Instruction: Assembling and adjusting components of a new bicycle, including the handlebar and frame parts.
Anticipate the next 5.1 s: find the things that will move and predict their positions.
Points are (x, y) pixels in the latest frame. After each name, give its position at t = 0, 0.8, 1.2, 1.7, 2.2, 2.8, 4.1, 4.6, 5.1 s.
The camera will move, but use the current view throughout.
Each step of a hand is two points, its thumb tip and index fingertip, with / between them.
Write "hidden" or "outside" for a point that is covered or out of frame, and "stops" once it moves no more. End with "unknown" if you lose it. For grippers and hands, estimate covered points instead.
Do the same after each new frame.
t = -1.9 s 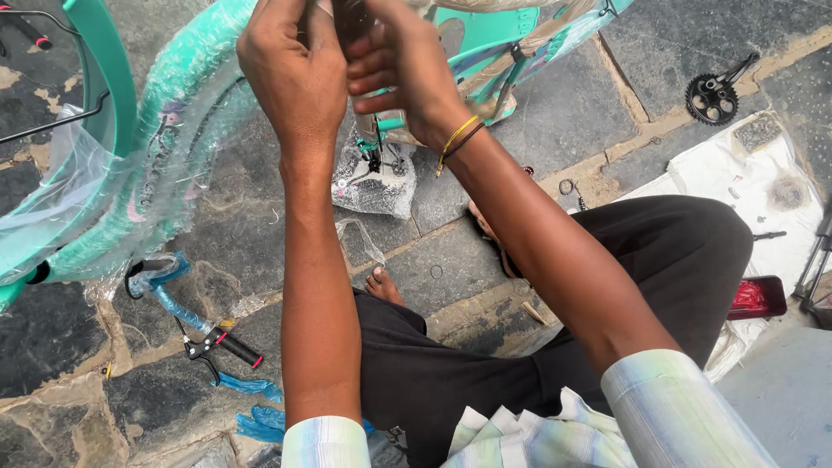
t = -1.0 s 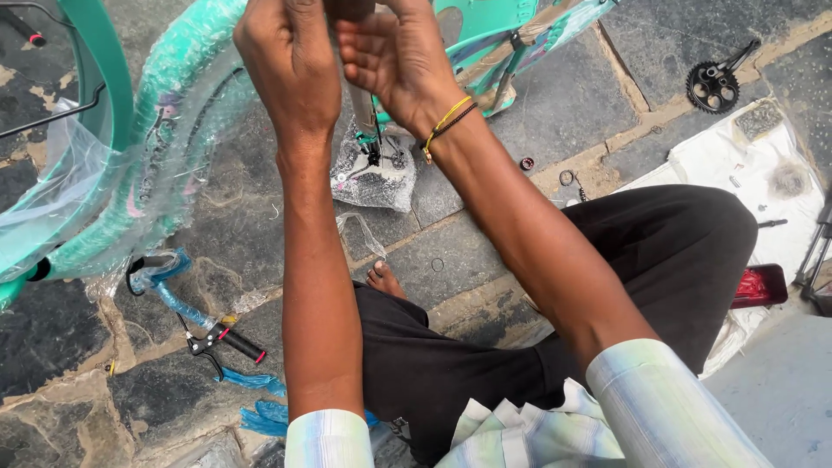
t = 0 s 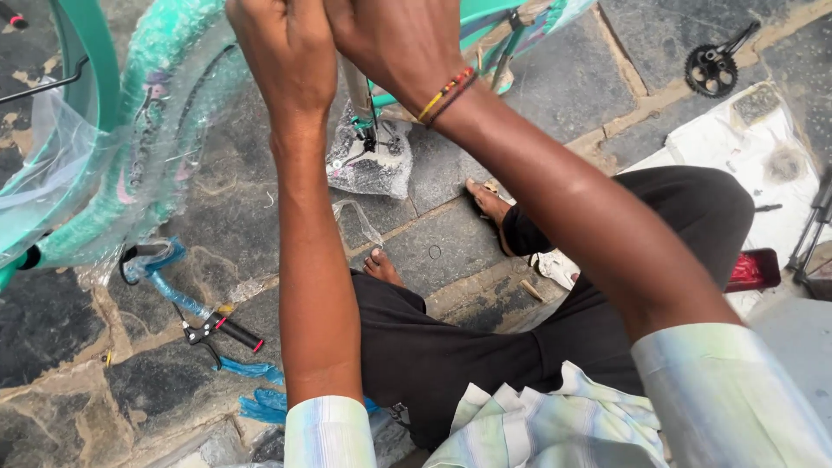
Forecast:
large dark open-ended wrench: hidden hidden hidden hidden (597, 240) (418, 205) hidden (514, 172) (399, 189)
black threaded bottom bracket cup: hidden hidden hidden hidden hidden (462, 111) (462, 111) (462, 111) (403, 117)
left hand: outside/(309, 22) (379, 143)/(367, 152) (320, 229)/(320, 226) (433, 269)/(422, 264) (458, 225)/(452, 214) (402, 153)/(394, 165) (424, 130)/(424, 112) (424, 153)/(432, 154) (396, 135)/(386, 138)

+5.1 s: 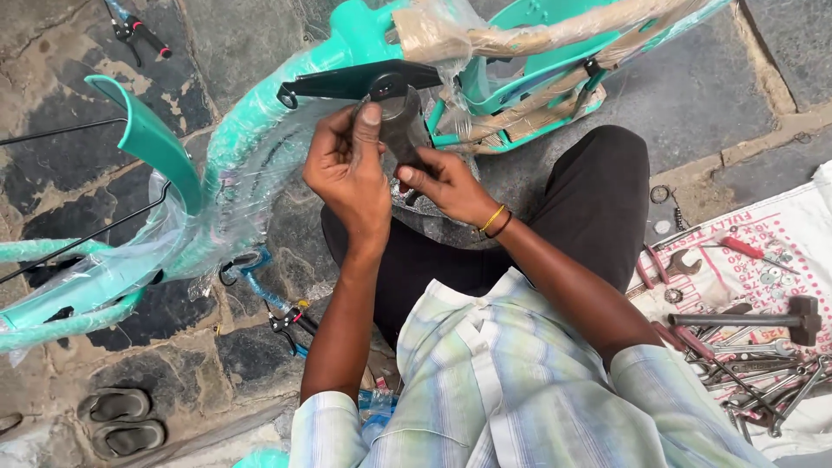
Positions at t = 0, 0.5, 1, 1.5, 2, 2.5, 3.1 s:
large dark open-ended wrench: (411, 156) (427, 144) (406, 142) (386, 141) (383, 135) (395, 140) (411, 145)
black metal bracket plate: (364, 81) (364, 81) (364, 80) (364, 79) (387, 77) (349, 78) (422, 53)
black threaded bottom bracket cup: (387, 90) (385, 88) (389, 86) (392, 85) (394, 86) (399, 82) (405, 76)
left hand: (372, 111)/(370, 112) (368, 105)/(372, 109) (445, 125)/(440, 134) (388, 132)/(369, 132) (388, 126)/(373, 125) (355, 108)/(336, 92) (400, 44)/outside
right hand: (405, 174)/(401, 175) (422, 156)/(423, 168) (404, 107)/(450, 50) (385, 179)/(371, 190) (384, 169)/(371, 181) (496, 119)/(538, 122) (413, 151)/(405, 175)

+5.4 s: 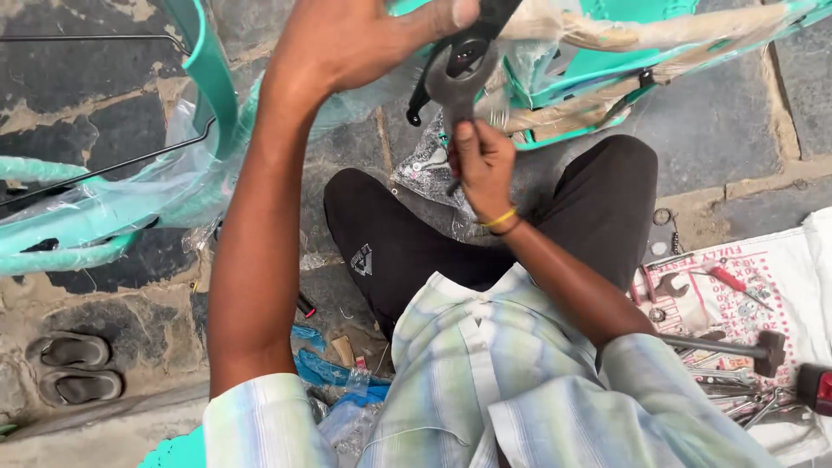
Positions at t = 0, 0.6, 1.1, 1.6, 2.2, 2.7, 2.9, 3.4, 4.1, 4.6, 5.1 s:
large dark open-ended wrench: (459, 127) (598, 46) (575, 140) (460, 111) (469, 120) (477, 127) (466, 126) (552, 117) (533, 117) (542, 109) (562, 103)
black metal bracket plate: hidden hidden (490, 44) (495, 31) (461, 97) (539, 37) (544, 36) (551, 30) (542, 32) (540, 40) (499, 90)
black threaded bottom bracket cup: (467, 56) (492, 51) (483, 60) (457, 59) (489, 56) (525, 53) (518, 59) (556, 55) (530, 56) stops
right hand: (462, 124)/(456, 150) (603, 76)/(660, 68) (555, 141)/(591, 156) (462, 123)/(455, 139) (623, 140)/(671, 122) (478, 143)/(466, 156) (473, 137)/(458, 156) (550, 128)/(564, 133) (532, 130)/(548, 144) (546, 121)/(563, 128) (489, 47)/(515, 30)

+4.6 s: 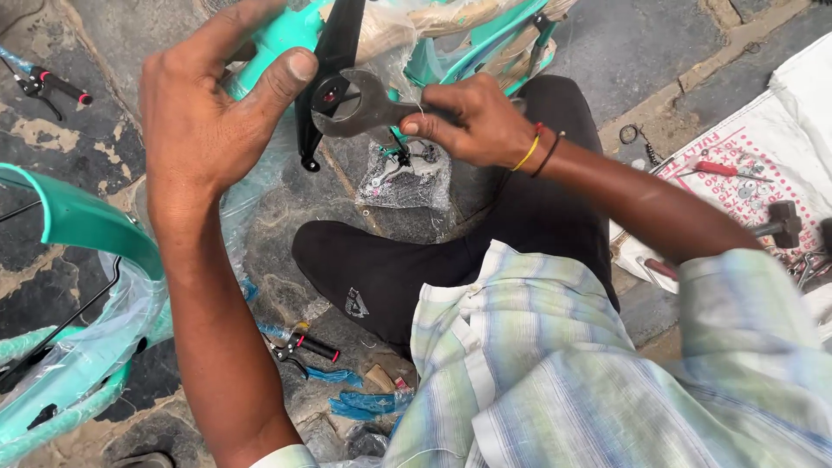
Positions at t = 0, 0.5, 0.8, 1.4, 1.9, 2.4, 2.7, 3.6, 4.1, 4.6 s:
large dark open-ended wrench: (406, 113) (409, 107) (411, 103) (348, 139) (343, 126) (416, 46) (356, 33) (306, 175) (299, 170) (296, 172)
black metal bracket plate: (329, 75) (333, 126) (293, 75) (309, 62) (302, 59) (297, 66) (307, 61) (304, 85) stops
black threaded bottom bracket cup: (331, 95) (308, 104) (290, 111) (305, 82) (299, 78) (303, 76) (312, 72) (303, 98) stops
left hand: (323, 64)/outside (306, 37)/outside (282, 54)/outside (295, 43)/outside (292, 41)/outside (293, 38)/outside (297, 35)/outside (315, 46)/outside (308, 37)/outside (316, 39)/outside
right hand: (410, 124)/(438, 119) (296, 96)/(311, 70) (402, 119)/(442, 93) (342, 153)/(361, 170) (340, 142)/(356, 151) (400, 63)/(441, 39) (402, 12)/outside (314, 176)/(301, 207) (305, 175)/(296, 205) (304, 175)/(290, 209)

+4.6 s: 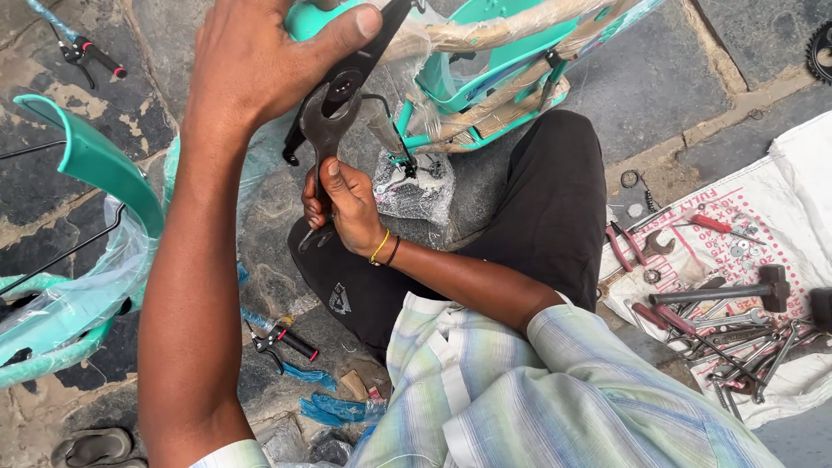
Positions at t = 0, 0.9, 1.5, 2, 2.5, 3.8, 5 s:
large dark open-ended wrench: (325, 161) (334, 159) (364, 137) (405, 98) (491, 69) (436, 91) (446, 70)
black metal bracket plate: (348, 74) (350, 79) (355, 84) (337, 75) (355, 81) (333, 76) (327, 76)
left hand: (368, 37)/outside (369, 49)/outside (376, 44)/outside (356, 38)/outside (364, 39)/(330, 2) outside/(387, 22) outside/(373, 29)
right hand: (333, 165)/(313, 195) (342, 163)/(326, 192) (366, 146)/(367, 161) (406, 116)/(451, 109) (481, 91)/(540, 58) (444, 98)/(476, 96) (450, 79)/(489, 63)

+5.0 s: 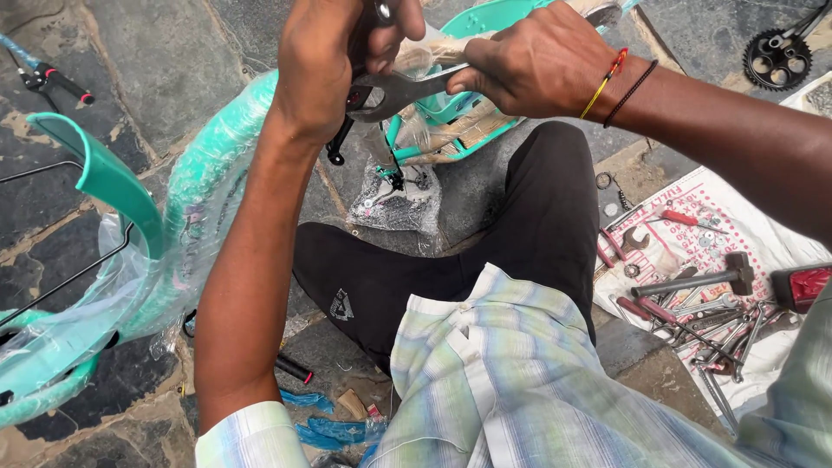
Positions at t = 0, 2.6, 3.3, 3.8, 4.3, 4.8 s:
large dark open-ended wrench: (452, 81) (428, 21) (432, 39) (434, 51) (409, 55) (427, 46)
black metal bracket plate: (358, 81) (342, 100) (343, 125) (330, 140) (331, 160) (301, 166)
black threaded bottom bracket cup: (363, 96) (348, 89) (346, 117) (344, 134) (339, 151) (328, 154)
left hand: outside/(401, 37) outside/(396, 35) (385, 2)/(416, 44) (365, 16)/(419, 54) (374, 22)/(416, 82) (316, 16)/(391, 96)
right hand: (458, 88)/(492, 74) (452, 20)/outside unknown

